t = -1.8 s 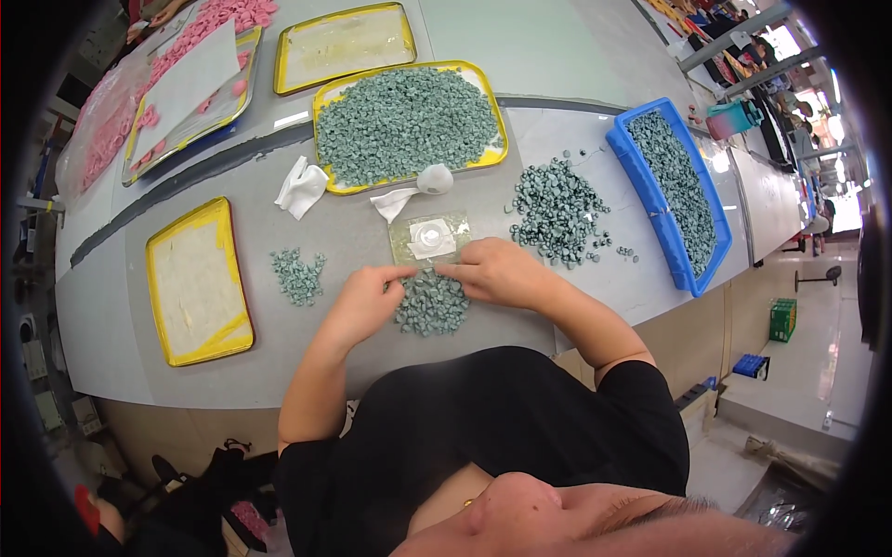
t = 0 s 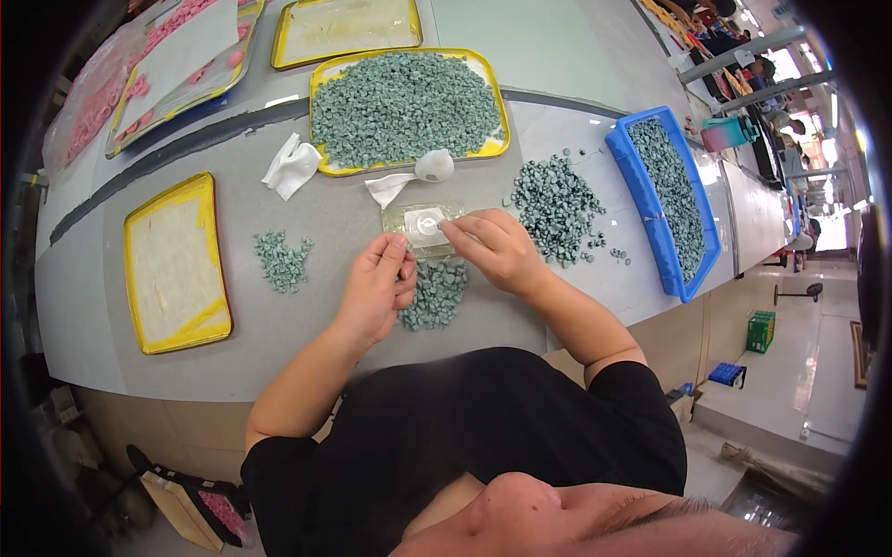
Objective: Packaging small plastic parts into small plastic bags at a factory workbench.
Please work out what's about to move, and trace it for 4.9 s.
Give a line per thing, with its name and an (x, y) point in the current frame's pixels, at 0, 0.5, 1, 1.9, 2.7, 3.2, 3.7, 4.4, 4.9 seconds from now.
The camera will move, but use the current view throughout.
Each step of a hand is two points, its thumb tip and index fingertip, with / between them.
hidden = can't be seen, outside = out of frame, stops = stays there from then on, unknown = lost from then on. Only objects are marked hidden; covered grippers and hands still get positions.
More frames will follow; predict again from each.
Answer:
handful of small green plastic parts: (400, 280) (409, 286) (412, 289) hidden hidden (421, 283) (421, 285) hidden hidden
small dark green plastic cap: (440, 224) (439, 225) (446, 240) (439, 263) (443, 264) (448, 261) (446, 260) (443, 259) hidden
left hand: (398, 237)/(407, 255) (413, 248)/(420, 266) (416, 245)/(423, 268) (426, 247)/(428, 283) (432, 260)/(432, 284) (439, 267)/(442, 284) (440, 271)/(444, 286) (430, 256)/(436, 286) (429, 259)/(429, 284)
right hand: (465, 245)/(451, 224) (456, 244)/(445, 225) (454, 243)/(453, 245) (452, 277)/(450, 263) (446, 274)/(450, 266) (451, 269)/(455, 258) (452, 273)/(454, 259) (453, 271)/(453, 259) (505, 201)/(499, 192)

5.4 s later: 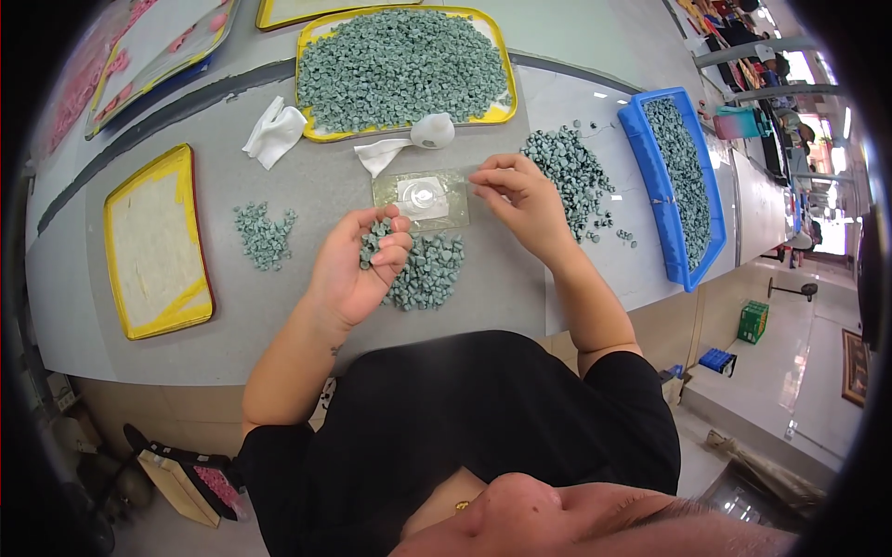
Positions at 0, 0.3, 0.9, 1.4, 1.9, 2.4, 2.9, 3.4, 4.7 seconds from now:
handful of small green plastic parts: (372, 242) (376, 243) (383, 252) (385, 252) (388, 254) hidden hidden hidden (376, 243)
small dark green plastic cap: (472, 182) (472, 184) (459, 196) (455, 189) (428, 195) (433, 210) (429, 222) (428, 235) hidden
left hand: (373, 212)/(391, 207) (377, 204)/(396, 195) (395, 208)/(411, 200) (392, 207)/(405, 201) (401, 213)/(410, 216) (408, 213)/(413, 239) (409, 212)/(419, 240) (414, 225)/(421, 246) (386, 206)/(398, 205)
right hand: (487, 187)/(478, 173) (477, 195)/(473, 181) (472, 210)/(467, 196) (469, 210)/(461, 192) (458, 223)/(437, 197) (441, 219)/(441, 216) (439, 232)/(439, 223) (437, 248)/(433, 240) (503, 197)/(498, 186)

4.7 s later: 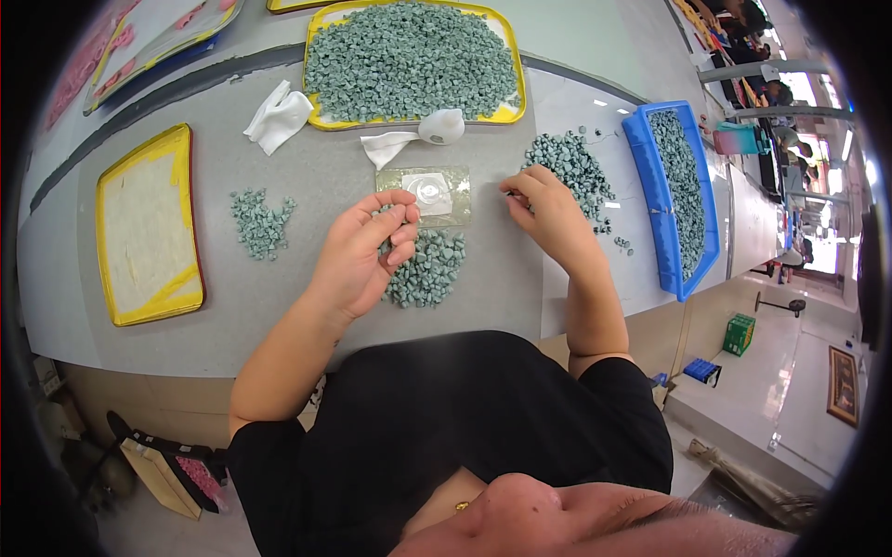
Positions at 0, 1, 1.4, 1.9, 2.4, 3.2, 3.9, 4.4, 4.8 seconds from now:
handful of small green plastic parts: (385, 240) (397, 247) (378, 233) (365, 228) (383, 227) hidden hidden hidden (393, 243)
small dark green plastic cap: (503, 191) (440, 221) (448, 188) (433, 194) (447, 202) (436, 224) (438, 235) (439, 228) hidden
left hand: (397, 202)/(409, 201) (432, 227)/(442, 227) (408, 213)/(423, 207) (395, 204)/(407, 196) (416, 217)/(415, 205) (416, 216)/(417, 249) (422, 228)/(427, 259) (429, 229)/(429, 251) (418, 223)/(416, 251)
right hand: (512, 200)/(508, 187) (452, 230)/(452, 216) (466, 212)/(460, 192) (461, 215)/(445, 195) (456, 206)/(454, 203) (449, 236)/(448, 227) (448, 247)/(450, 240) (443, 240)/(444, 230) (493, 192)/(484, 178)

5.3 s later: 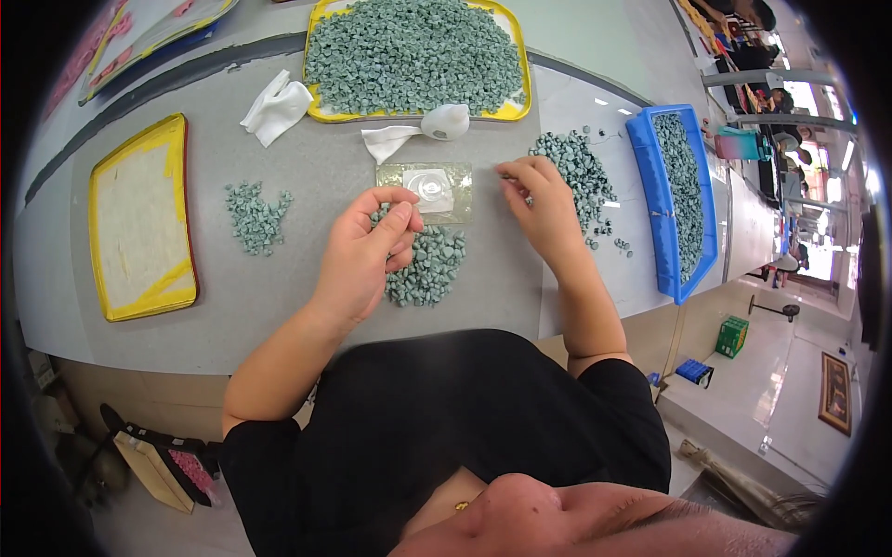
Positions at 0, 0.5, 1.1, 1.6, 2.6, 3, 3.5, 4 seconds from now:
handful of small green plastic parts: (381, 216) (401, 238) (388, 231) (378, 222) (390, 237) (395, 245) (399, 233) (392, 244)
small dark green plastic cap: (499, 171) (445, 217) (441, 186) (445, 190) (430, 222) (433, 227) (428, 228) hidden
left hand: (405, 207)/(417, 202) (430, 223)/(448, 223) (418, 219)/(434, 211) (403, 205)/(415, 204) (415, 216)/(424, 236) (422, 226)/(421, 241) (424, 223)/(414, 234) (400, 214)/(413, 224)
right hand: (512, 184)/(509, 169) (458, 226)/(454, 211) (467, 214)/(452, 190) (460, 211)/(452, 190) (448, 240)/(441, 226) (440, 239)/(442, 230) (447, 236)/(441, 227) (531, 155)/(528, 145)

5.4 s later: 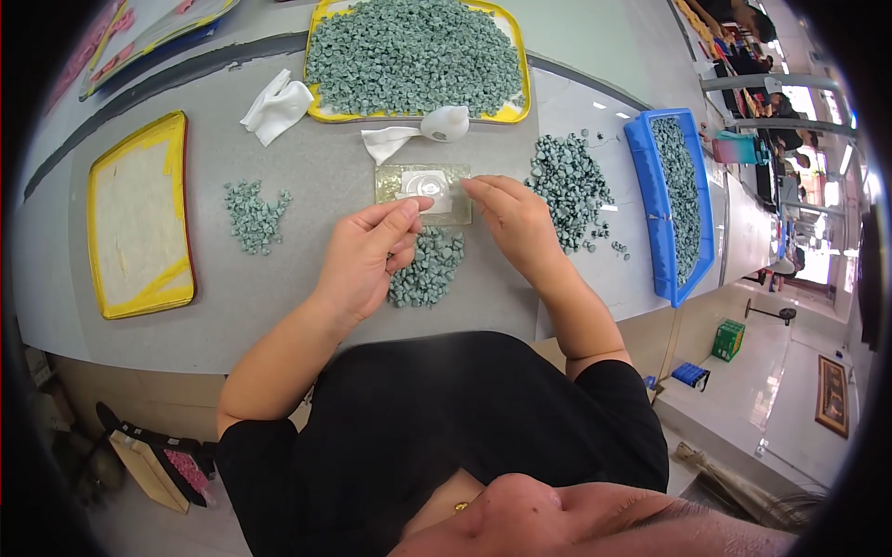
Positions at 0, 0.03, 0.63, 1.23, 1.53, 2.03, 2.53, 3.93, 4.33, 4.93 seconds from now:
handful of small green plastic parts: hidden hidden (381, 250) (377, 230) (376, 246) (380, 247) (375, 226) hidden hidden hidden
small dark green plastic cap: (463, 182) (458, 191) (463, 192) (459, 191) (473, 185) (480, 184) (444, 190) (433, 221) (440, 235) (442, 226)
left hand: (412, 209)/(429, 203) (411, 207)/(428, 201) (396, 200)/(411, 194) (400, 203)/(413, 191) (392, 197)/(405, 187) (396, 199)/(412, 191) (400, 207)/(408, 203) (418, 207)/(428, 244) (429, 221)/(432, 249) (431, 215)/(428, 248)
right hand: (478, 203)/(464, 187) (480, 202)/(465, 185) (472, 200)/(466, 183) (476, 199)/(466, 187) (491, 195)/(483, 182) (490, 201)/(484, 186) (466, 209)/(458, 186) (445, 238)/(447, 227) (442, 245)/(446, 239) (453, 235)/(452, 223)

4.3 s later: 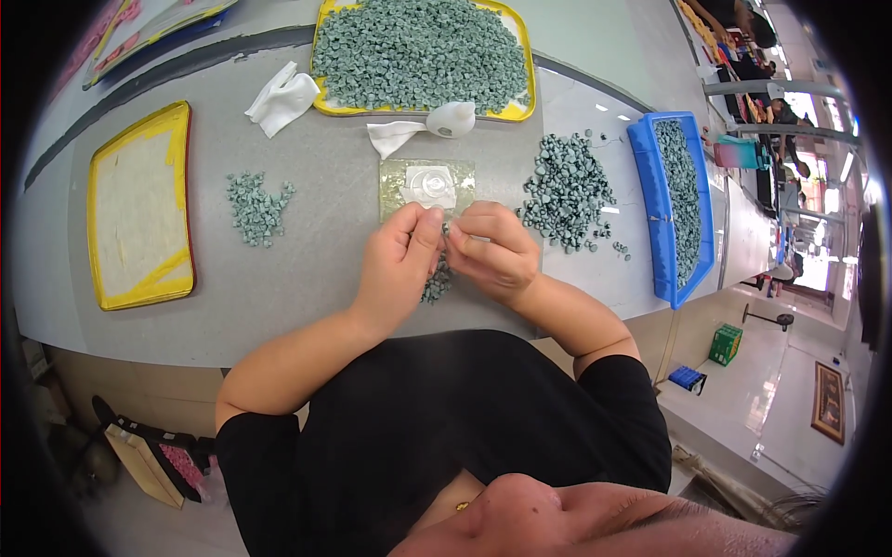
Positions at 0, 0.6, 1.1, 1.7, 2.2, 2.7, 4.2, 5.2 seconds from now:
handful of small green plastic parts: hidden hidden (402, 232) (430, 278) (423, 302) (422, 297) (443, 294) (417, 261)
left hand: (436, 213)/(438, 241) (438, 206)/(434, 240) (415, 202)/(427, 211) (444, 239)/(453, 231) (443, 267)/(453, 262) (437, 271)/(451, 254) (469, 252)/(470, 238) (425, 215)/(437, 241)
right hand: (447, 237)/(452, 231) (459, 228)/(459, 215) (543, 172)/(544, 166) (573, 214)/(567, 204) (594, 231)/(588, 219) (581, 242)/(583, 226) (549, 258)/(542, 243) (502, 229)/(493, 210)

